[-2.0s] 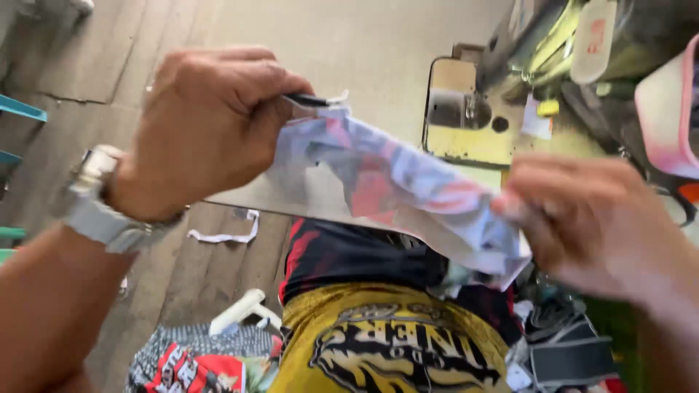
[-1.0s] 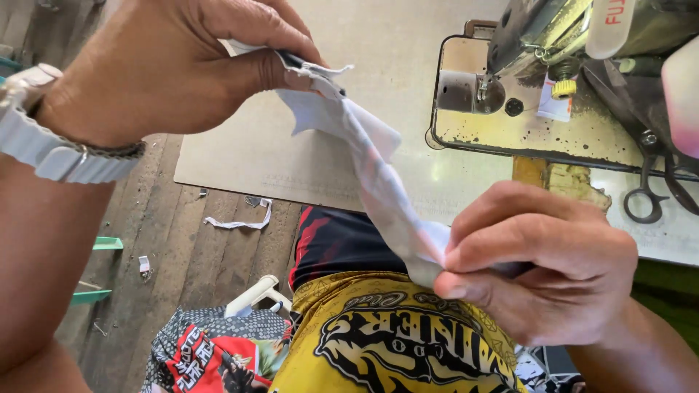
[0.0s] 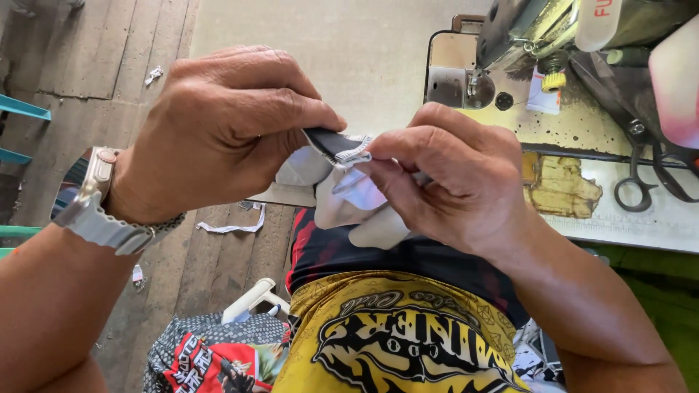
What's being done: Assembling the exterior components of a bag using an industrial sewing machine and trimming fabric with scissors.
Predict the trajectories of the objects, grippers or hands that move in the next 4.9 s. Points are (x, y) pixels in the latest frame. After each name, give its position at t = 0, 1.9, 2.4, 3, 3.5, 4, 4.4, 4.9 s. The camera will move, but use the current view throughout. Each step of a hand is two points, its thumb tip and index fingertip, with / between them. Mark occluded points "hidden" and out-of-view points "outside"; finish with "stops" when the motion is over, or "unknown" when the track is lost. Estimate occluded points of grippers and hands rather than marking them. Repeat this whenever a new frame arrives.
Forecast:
red and black printed jersey fabric panel: (355, 191) (210, 159) (284, 215) (464, 178) (443, 150) (430, 168) (424, 170) (405, 156)
right hand: (356, 162)/(370, 146) (372, 240)/(369, 234) (484, 278)/(473, 281) (607, 223)/(599, 214) (398, 227)/(372, 179) (478, 124)/(506, 128) (488, 133)/(471, 110) (352, 219)/(356, 214)

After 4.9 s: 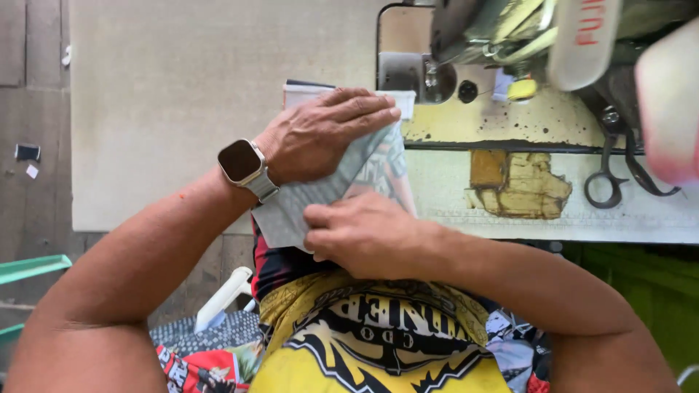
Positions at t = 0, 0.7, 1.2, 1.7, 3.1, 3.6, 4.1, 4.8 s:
red and black printed jersey fabric panel: (366, 175) (299, 174) (317, 175) (314, 176) (301, 137) (278, 178) (273, 172) (281, 178)
left hand: (342, 132)/(396, 113) (206, 115)/(246, 96) (252, 135)/(272, 105) (256, 152)/(277, 121) (247, 150)/(230, 78) (221, 90)/(236, 78) unknown
right hand: (311, 255)/(316, 245) (378, 207)/(385, 201) (361, 231)/(356, 206) (348, 233)/(345, 228) (282, 185)/(277, 182) (263, 146)/(244, 125) (264, 149)/(245, 118) (270, 146)/(251, 127)

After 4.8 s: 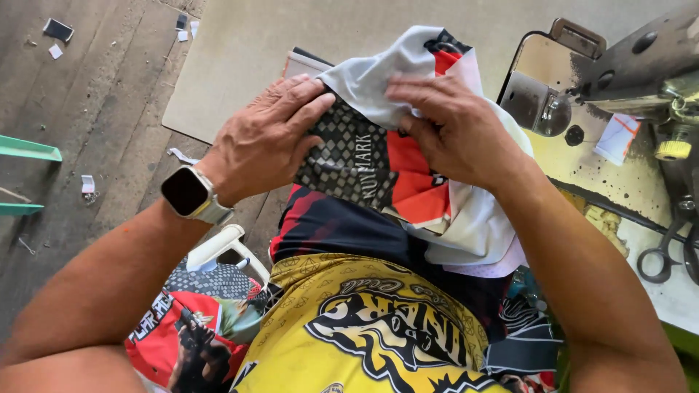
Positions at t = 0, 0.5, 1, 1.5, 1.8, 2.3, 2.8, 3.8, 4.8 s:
red and black printed jersey fabric panel: (399, 147) (405, 144) (412, 153) (424, 142) (409, 161) (415, 141) (399, 146) (402, 134) (397, 130)
left hand: (323, 137)/(331, 97) (306, 143)/(333, 107) (300, 142)/(332, 111) (300, 145)/(336, 111) (299, 140)/(335, 106) (292, 138)/(333, 110) (309, 121)/(340, 95) (308, 42)/(303, 38) (301, 80)/(302, 76)

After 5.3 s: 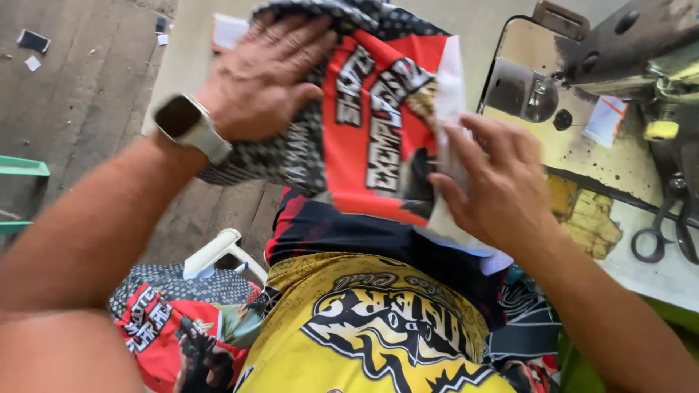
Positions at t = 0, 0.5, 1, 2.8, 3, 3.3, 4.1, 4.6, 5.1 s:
red and black printed jersey fabric panel: (360, 120) (355, 125) (375, 136) (395, 132) (391, 137) (390, 129) (379, 133) stops
left hand: (322, 92)/(335, 36) (330, 70)/(337, 22) (321, 126)/(346, 69) (346, 133)/(352, 62) (327, 116)/(324, 44) (331, 105)/(329, 37) (296, 74)/(301, 68) unknown
right hand: (428, 179)/(443, 121) (492, 178)/(517, 130) (615, 176)/(613, 174) outside/(423, 2) (429, 16)/outside (414, 97)/(410, 74) (330, 141)/(322, 107) (335, 147)/(325, 113) (333, 148)/(322, 113)

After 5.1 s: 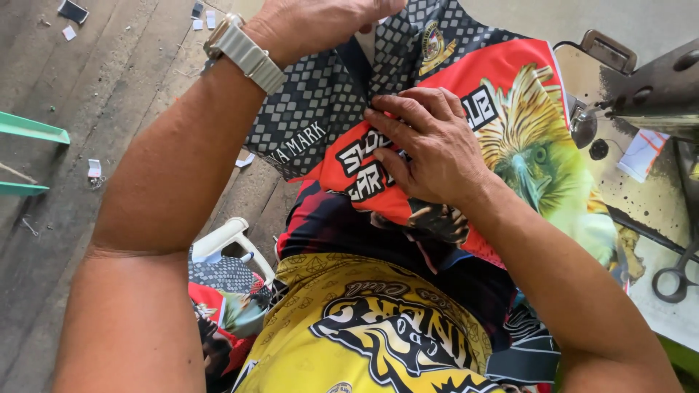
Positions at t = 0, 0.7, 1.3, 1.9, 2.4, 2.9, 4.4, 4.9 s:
red and black printed jersey fabric panel: (421, 136) (410, 138) (418, 150) (413, 142) stops
left hand: (403, 6)/(386, 16) (348, 29)/(330, 24) (377, 43)/(368, 39) (373, 45)/(363, 38) (369, 46)/(358, 35) (369, 46)/(369, 26) (354, 31)/(342, 41) (374, 49)/(409, 40)
right hand: (372, 149)/(366, 114) (378, 150)/(378, 100) (428, 173)/(426, 121) (414, 151)/(419, 99) (421, 157)/(414, 110) (416, 156)/(403, 113) stops

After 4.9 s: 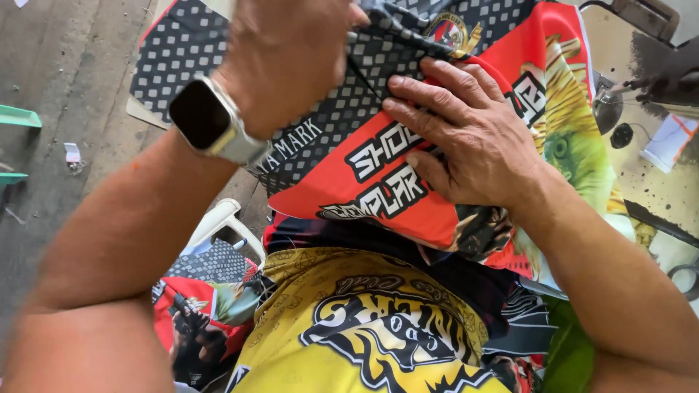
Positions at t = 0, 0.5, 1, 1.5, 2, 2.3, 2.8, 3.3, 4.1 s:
red and black printed jersey fabric panel: (404, 136) (397, 129) (393, 130) (398, 128) (397, 128) (399, 129) (424, 121) (369, 117) (323, 118)
left hand: (346, 21)/(389, 9) (357, 112)/(385, 70) (359, 122)/(395, 86) (362, 133)/(401, 92) (366, 130)/(403, 100) (368, 131)/(408, 105) (370, 138)/(410, 106) (397, 153)/(435, 119) (377, 121)/(403, 90)
right hand: (407, 153)/(386, 103) (408, 152)/(394, 105) (408, 149)/(395, 107) (408, 146)/(400, 93) (419, 158)/(398, 125) (423, 157)/(404, 127) (546, 250)/(568, 244) (366, 187)/(354, 157) (504, 146)/(492, 134)

